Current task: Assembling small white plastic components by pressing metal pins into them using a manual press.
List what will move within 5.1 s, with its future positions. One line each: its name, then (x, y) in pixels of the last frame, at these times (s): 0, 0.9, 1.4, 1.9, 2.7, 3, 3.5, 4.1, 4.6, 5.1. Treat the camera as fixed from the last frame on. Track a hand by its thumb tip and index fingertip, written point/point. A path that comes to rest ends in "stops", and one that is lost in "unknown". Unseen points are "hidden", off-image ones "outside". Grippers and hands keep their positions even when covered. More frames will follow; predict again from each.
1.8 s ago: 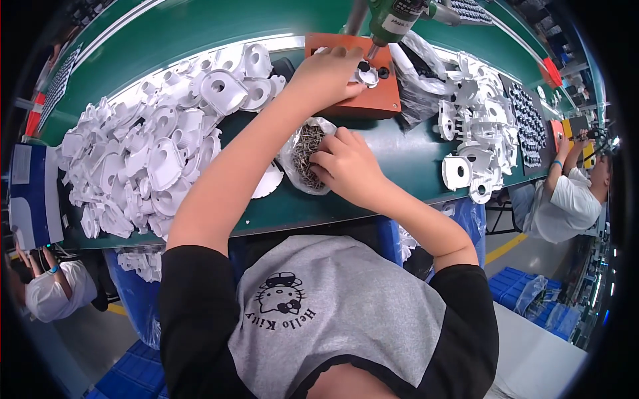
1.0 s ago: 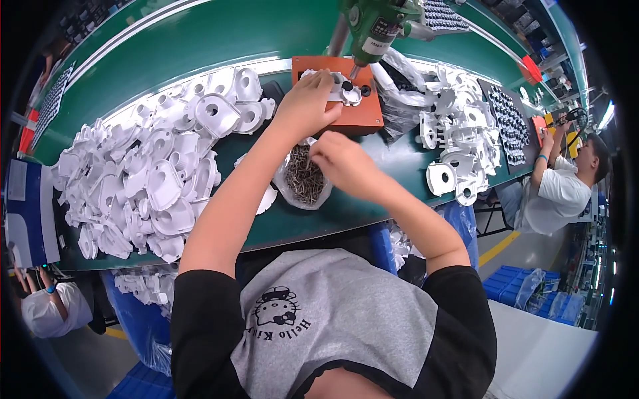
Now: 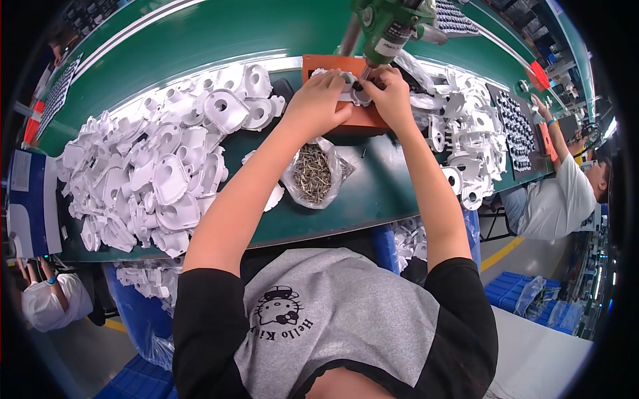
white plastic housing assembly: (346, 88) (357, 74) (375, 78) (362, 83) (347, 0) stops
white plastic cover: (225, 110) (225, 110) (225, 110) (225, 110) (225, 110) (229, 114) (317, 142) (351, 105) (340, 80) (344, 81)
white plastic base with posts: hidden hidden hidden hidden (455, 106) (466, 99) (356, 134) (359, 117) (342, 87) (348, 89)
metal press lever: hidden hidden (510, 76) (507, 44) (432, 10) stops
left hand: (348, 106)/(340, 77) (354, 125)/(345, 84) (347, 126)/(339, 81) (344, 94)/(336, 68) (256, 75)/(248, 56) (226, 103)/(217, 93) (312, 80)/(345, 102) (300, 112)/(324, 115) (323, 107)/(314, 95) (335, 97)/(334, 93)
right hand: (361, 81)/(365, 78) outside (528, 95)/(531, 90) (537, 61)/(530, 47) (452, 117)/(460, 95) (459, 101)/(473, 83) (338, 169)/(348, 108) (362, 141)/(363, 87) (406, 81)/(404, 74) (414, 81)/(418, 80)

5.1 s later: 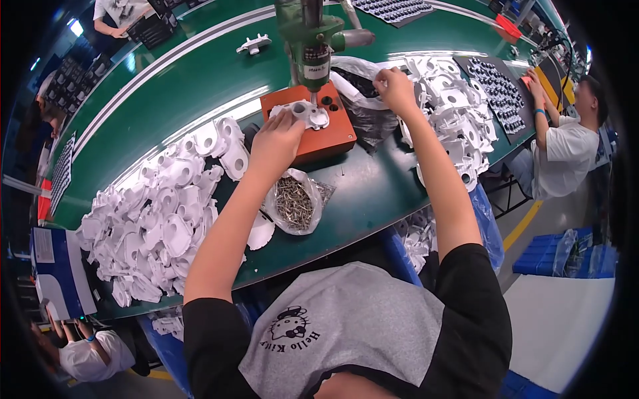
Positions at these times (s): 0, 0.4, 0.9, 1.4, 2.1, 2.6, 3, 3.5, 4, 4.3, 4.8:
white plastic cover: (298, 113) (296, 115) (295, 116) (292, 117) (288, 120) (287, 120) stops
white plastic base with posts: (308, 117) (299, 120) (297, 122) (294, 123) stops
small metal pin: (344, 170) (344, 170) (344, 170) (348, 170) (353, 169) (350, 162) (347, 157) (338, 131) (326, 103) (320, 103) hidden
left hand: (298, 128)/(296, 125) (311, 138)/(298, 120) (313, 137)/(297, 118) stops
right hand: (376, 84)/(379, 82) (319, 106)/(319, 101) (322, 103)/(330, 90) (347, 176)/(343, 169) (360, 175)/(358, 170) (351, 172)/(348, 161) (349, 162)/(351, 158) (346, 166)/(350, 162) (331, 102)/(331, 97) (321, 102)/(324, 97) (328, 124)/(322, 109)

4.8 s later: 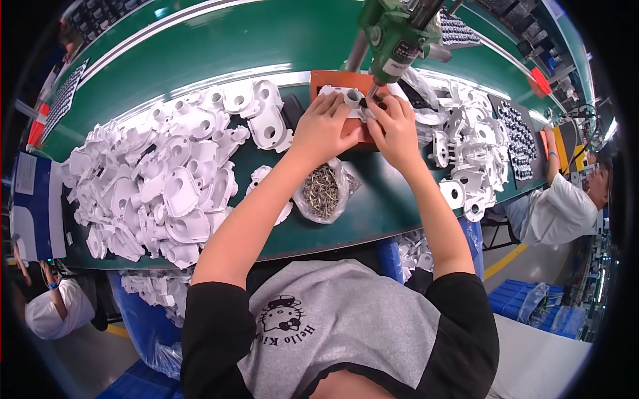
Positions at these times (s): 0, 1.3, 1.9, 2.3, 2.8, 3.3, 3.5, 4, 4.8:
white plastic cover: (348, 101) (352, 101) (366, 89) (248, 45) (345, 45) stops
white plastic base with posts: (356, 108) (378, 103) (467, 121) (286, 39) (298, 41) stops
white plastic cover: (238, 97) (238, 97) (238, 97) (238, 97) (235, 99) (285, 135) (310, 148) (321, 153) (346, 96)
white plastic base with posts: (451, 194) (451, 194) (451, 194) (451, 194) (451, 197) (364, 161) (346, 155) (342, 169) (357, 105)
metal press lever: hidden (459, 113) (450, 36) (440, 26) stops
left hand: (355, 129)/(346, 104) (352, 130)/(336, 93) (333, 91)/(324, 75) (258, 58)/(240, 42) (235, 83)/(230, 67) (279, 156)/(265, 117) (296, 170)/(293, 138) (312, 180)/(306, 162) (336, 113)/(340, 103)
right hand: (370, 119)/(370, 103) (487, 202)/(481, 208) outside (443, 188)/(451, 169) (444, 200)/(454, 188) (378, 170)/(373, 146) (353, 171)/(343, 150) (347, 180)/(340, 178) (406, 92)/(404, 84)

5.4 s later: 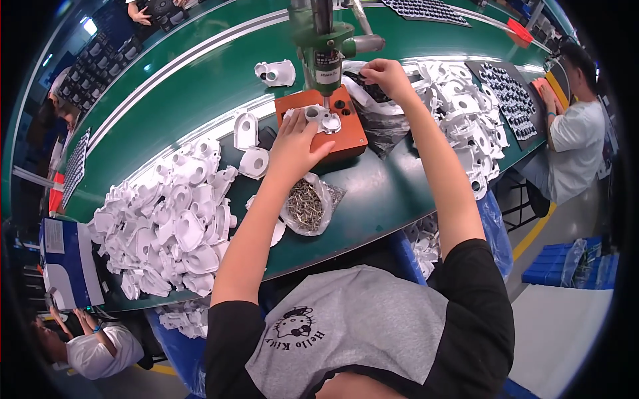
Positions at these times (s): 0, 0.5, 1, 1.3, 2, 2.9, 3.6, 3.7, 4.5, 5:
white plastic cover: (310, 116) (311, 118) (304, 121) (305, 122) (301, 124) (295, 125) (293, 124) (294, 123) (287, 117) (309, 116)
white plastic base with posts: (321, 121) (320, 125) (314, 127) (314, 127) (311, 129) (304, 131) (301, 129) (302, 128) (297, 122) (319, 122)
metal press lever: (360, 17) (360, 17) hidden hidden hidden hidden hidden hidden (401, 67) (393, 5)
small black plastic cap: (361, 76) (330, 114) (323, 117) stops
small metal pin: hidden hidden hidden hidden (298, 202) (333, 109) hidden hidden hidden hidden
left hand: (329, 142)/(312, 127) (334, 147)/(315, 122) (314, 135)/(313, 120) (315, 135)/(314, 122) (316, 136)/(315, 122) (317, 137)/(313, 128) (318, 135)/(313, 126) (318, 136)/(314, 126) (309, 141)/(304, 127) (315, 128)/(306, 104)
right hand: (361, 73)/(363, 73) (329, 114)/(334, 103) (322, 169)/(322, 163) (304, 213)/(301, 207) (304, 205)/(305, 201) (333, 106)/(338, 101) (337, 137)/(334, 117) (344, 132)/(341, 112) (475, 83)/(479, 87) outside

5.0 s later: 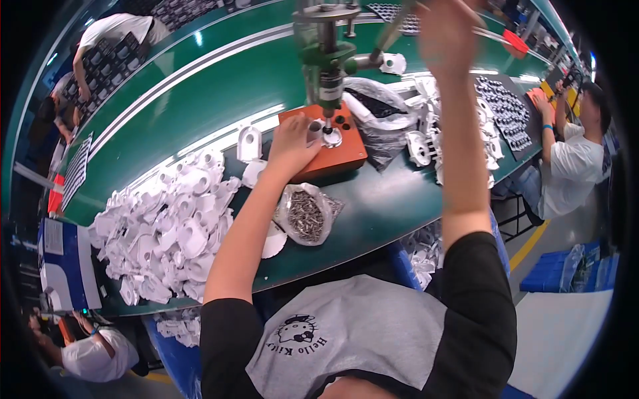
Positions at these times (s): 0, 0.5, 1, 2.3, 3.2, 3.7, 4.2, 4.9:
white plastic cover: (316, 131) (260, 96) (275, 74) stops
white plastic base with posts: (326, 136) (262, 98) (276, 77) stops
white plastic cover: (249, 144) (249, 144) (258, 145) (295, 179) (315, 129) stops
white plastic base with posts: (448, 173) (450, 173) (451, 173) (318, 183) (325, 134) stops
metal press lever: (394, 27) (364, 35) (364, 35) (364, 35) (364, 35) (364, 35) (364, 35) hidden
small black plastic cap: hidden hidden hidden hidden hidden (370, 92) (336, 123) (328, 130)
left hand: (317, 142)/(308, 119) (248, 104)/(232, 97) (252, 139)/(240, 130) (288, 191)/(302, 175) (320, 146)/(316, 139) stops
right hand: outside (432, 106)/(429, 90) (447, 181)/(468, 161) (332, 221)/(317, 209) (366, 106)/(367, 104) (374, 93)/(372, 89) (344, 119)/(344, 114) (339, 140)/(339, 131)

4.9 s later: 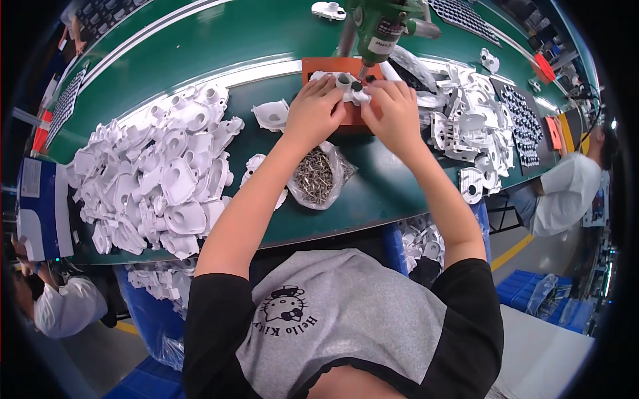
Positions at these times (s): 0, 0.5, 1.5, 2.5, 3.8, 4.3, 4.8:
white plastic cover: (340, 83) (343, 83) (342, 83) (343, 82) (342, 87) (338, 85) (323, 70)
white plastic base with posts: (351, 92) (353, 93) (353, 92) (357, 93) (352, 96) (349, 95) (330, 75)
metal press lever: hidden hidden hidden hidden hidden (483, 80) (425, 4)
small metal pin: hidden hidden (381, 89) (360, 82) hidden hidden hidden
left hand: (339, 100)/(336, 93) (338, 99)/(337, 90) (338, 101)/(337, 92) (361, 111)/(353, 86) (359, 133)/(349, 100) (352, 120)/(329, 77) (319, 79)/(309, 62)
right hand: (367, 101)/(369, 91) (317, 173)/(315, 165) (384, 101)/(381, 104) (361, 81)/(369, 78) unknown

